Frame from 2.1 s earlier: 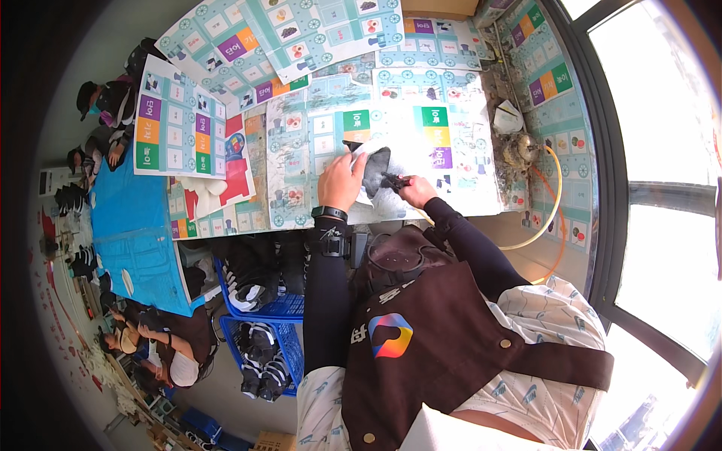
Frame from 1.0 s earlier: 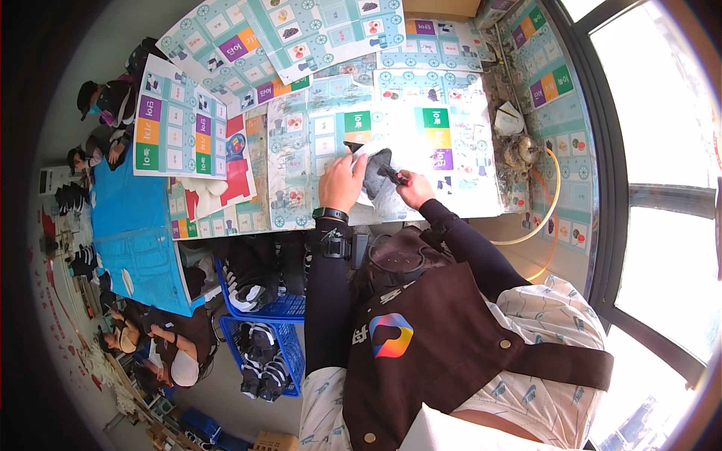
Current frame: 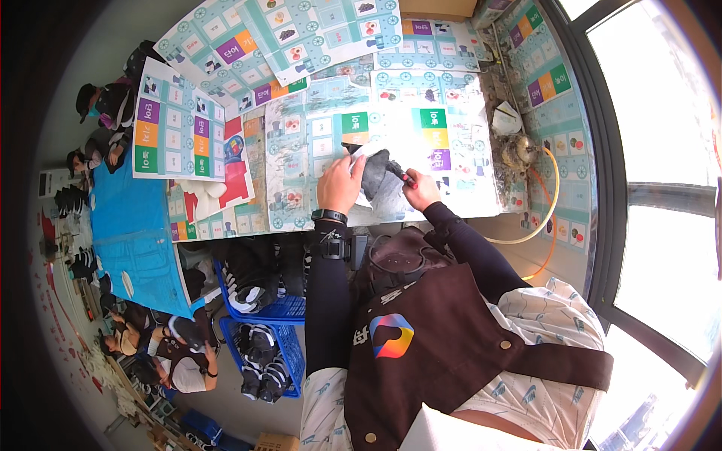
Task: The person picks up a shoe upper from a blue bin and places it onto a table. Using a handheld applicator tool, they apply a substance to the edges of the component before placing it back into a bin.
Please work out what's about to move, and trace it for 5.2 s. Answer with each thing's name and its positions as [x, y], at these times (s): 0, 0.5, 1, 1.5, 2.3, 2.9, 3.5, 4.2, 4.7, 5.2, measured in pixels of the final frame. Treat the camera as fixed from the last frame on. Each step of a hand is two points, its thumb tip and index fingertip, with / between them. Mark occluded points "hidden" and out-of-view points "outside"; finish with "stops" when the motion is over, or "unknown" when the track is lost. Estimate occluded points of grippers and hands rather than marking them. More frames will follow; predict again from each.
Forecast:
black and white shoe upper: [371, 170] [368, 172] [367, 171] [367, 171] [367, 172] [367, 171] [365, 167] [270, 269] [138, 243] [138, 243]
black glue spray gun: [402, 175] [394, 188] [397, 179] [390, 181] [391, 184] [401, 173] [395, 189] [437, 165] [445, 176] [445, 176]
left hand: [363, 154]/[351, 161] [359, 161]/[348, 167] [359, 162]/[347, 167] [358, 161]/[347, 167] [361, 160]/[349, 165] [365, 158]/[352, 163] [369, 158]/[356, 161] [255, 321]/[257, 307] [271, 279]/[273, 281] [300, 305]/[303, 305]
right hand: [408, 181]/[408, 177] [399, 193]/[398, 188] [400, 187]/[395, 180] [395, 183]/[390, 177] [395, 183]/[394, 183] [407, 180]/[406, 178] [399, 188]/[398, 190] [442, 176]/[441, 157] [384, 241]/[379, 235] [375, 260]/[373, 257]

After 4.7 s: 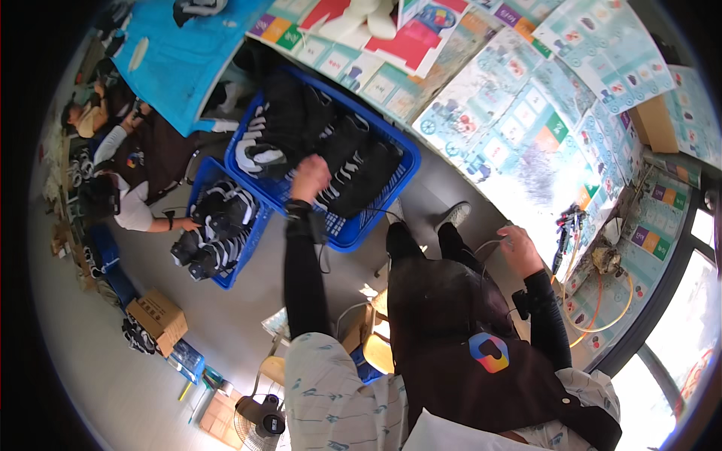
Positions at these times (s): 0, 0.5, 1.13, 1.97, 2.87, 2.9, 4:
large blue plastic bin: [323, 158] [323, 158] [323, 158] [323, 158] [350, 177] [352, 175] [376, 200]
yellow wooden chair: [380, 336] [380, 336] [400, 295] hidden [383, 296] stops
left hand: [335, 162]/[332, 165] [318, 203]/[318, 204] [415, 305]/[418, 300] [365, 345]/[365, 344] [386, 206]/[379, 196] [388, 208]/[382, 198] [367, 191]/[366, 182]
right hand: [511, 242]/[509, 232] [465, 239]/[463, 233] [499, 257]/[502, 251] [467, 372]/[466, 373] [514, 294]/[519, 287] [513, 293]/[518, 286] [483, 255]/[485, 246]

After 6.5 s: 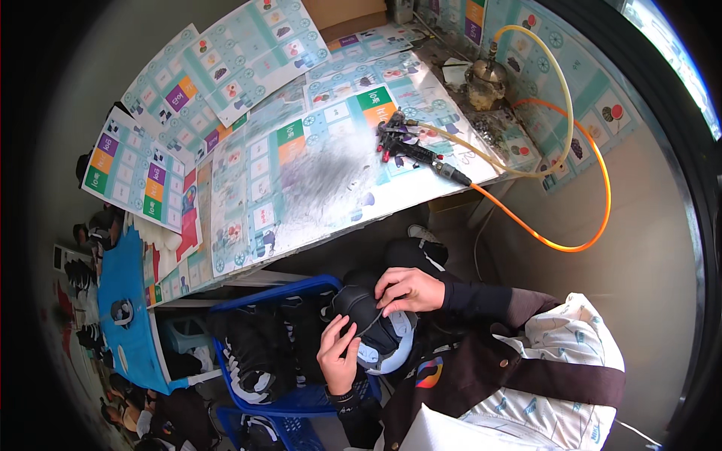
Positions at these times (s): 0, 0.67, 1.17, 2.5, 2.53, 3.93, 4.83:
black and white shoe upper: [373, 326] [375, 332] [313, 265] [340, 146] [342, 146] [347, 151] [334, 159]
black glue spray gun: [413, 150] [413, 150] [413, 150] [415, 125] [410, 133] [386, 160] [373, 167]
left hand: [358, 335]/[355, 323] [340, 315]/[347, 316] [278, 368]/[250, 311] [323, 128]/[317, 114] [325, 128]/[319, 113] [357, 132]/[329, 120] [334, 147]/[313, 142]
right hand: [388, 313]/[385, 304] [374, 325]/[345, 312] [363, 203]/[363, 190] [416, 146]/[414, 140] [412, 155]/[409, 149] [381, 173]/[404, 173] [368, 176]/[388, 173]

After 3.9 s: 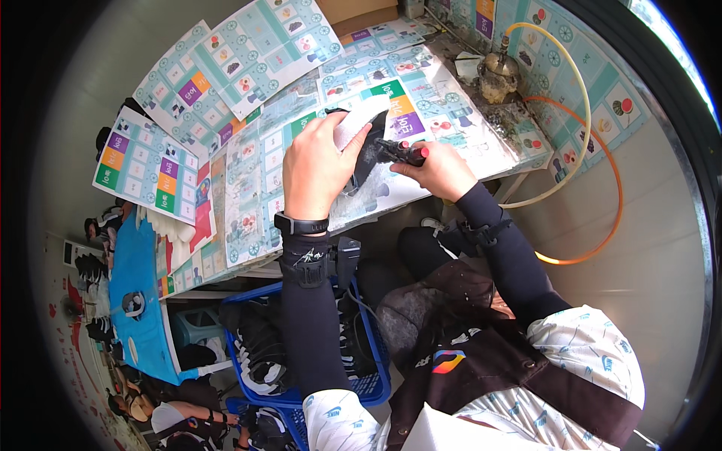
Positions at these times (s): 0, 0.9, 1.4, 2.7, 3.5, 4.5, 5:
black and white shoe upper: [359, 143] [346, 151] [345, 152] hidden [346, 153] stops
black glue spray gun: [398, 153] [386, 160] [385, 155] [382, 162] [389, 163] stops
left hand: [369, 125]/[341, 113] [346, 140]/[325, 135] [344, 147]/[324, 139] unknown
right hand: [394, 166]/[416, 166] [381, 169]/[401, 166] [378, 167]/[396, 164] [376, 176]/[392, 170] [380, 181]/[394, 172] [384, 179]/[398, 173] [385, 175]/[401, 169]

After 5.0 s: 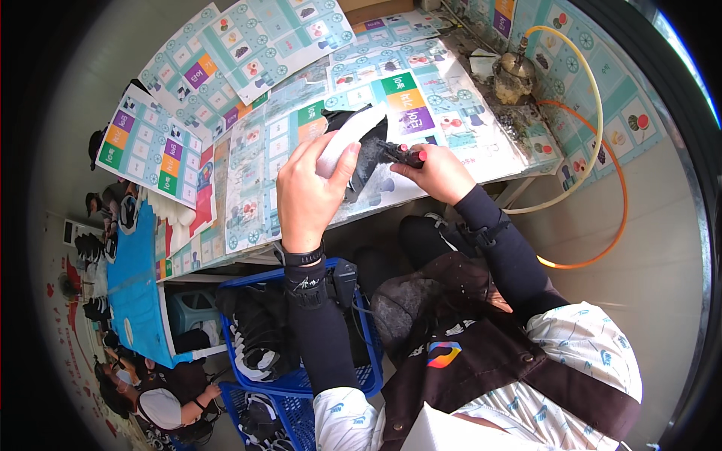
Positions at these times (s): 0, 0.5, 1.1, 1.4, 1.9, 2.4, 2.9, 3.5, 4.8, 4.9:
black and white shoe upper: [355, 147] [354, 147] [353, 147] [352, 147] [351, 147] [355, 143] [362, 126] stops
black glue spray gun: [402, 156] [394, 170] [394, 172] [393, 172] [386, 161] [384, 153] [395, 136] [399, 127] [413, 130] [416, 128]
right hand: [394, 168]/[410, 163] [387, 183]/[404, 176] [388, 186]/[404, 179] [386, 185]/[401, 177] [378, 178]/[394, 171] [376, 167]/[391, 160] [387, 149]/[404, 142] [394, 140]/[412, 136] [405, 143]/[421, 134] [405, 139]/[421, 133]

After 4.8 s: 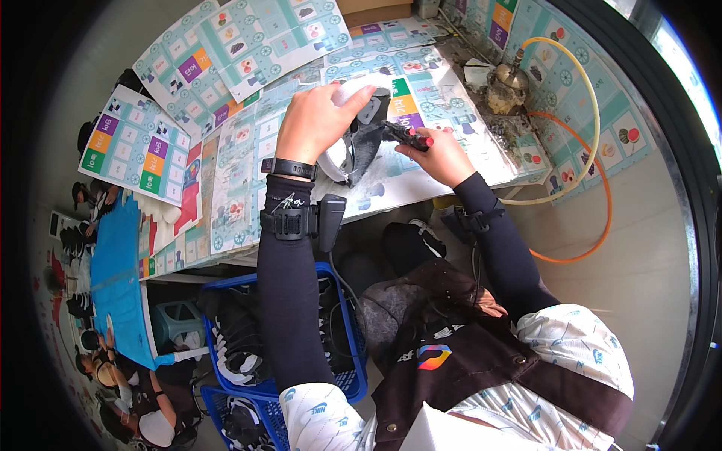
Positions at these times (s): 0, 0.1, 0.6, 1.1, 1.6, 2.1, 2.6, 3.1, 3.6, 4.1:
black and white shoe upper: [359, 131] [359, 130] [359, 133] [358, 135] [356, 136] [353, 139] [352, 140] stops
black glue spray gun: [407, 136] [411, 135] [411, 136] [405, 143] [404, 145] [398, 139] [395, 140] [397, 139] [393, 140] [402, 144]
left hand: [374, 88]/[338, 98] [374, 87]/[337, 99] [374, 89]/[337, 103] [373, 92]/[338, 104] [369, 93]/[336, 104] [365, 100]/[338, 106] [364, 100]/[336, 107] [361, 104]/[334, 107] stops
right hand: [399, 149]/[415, 140] [400, 145]/[415, 140] [402, 146]/[418, 141] [399, 156]/[414, 148] [398, 156]/[411, 149] [390, 151]/[405, 144] [390, 152]/[400, 144] [387, 154]/[404, 146] [384, 153]/[403, 148] [395, 156]/[408, 150]

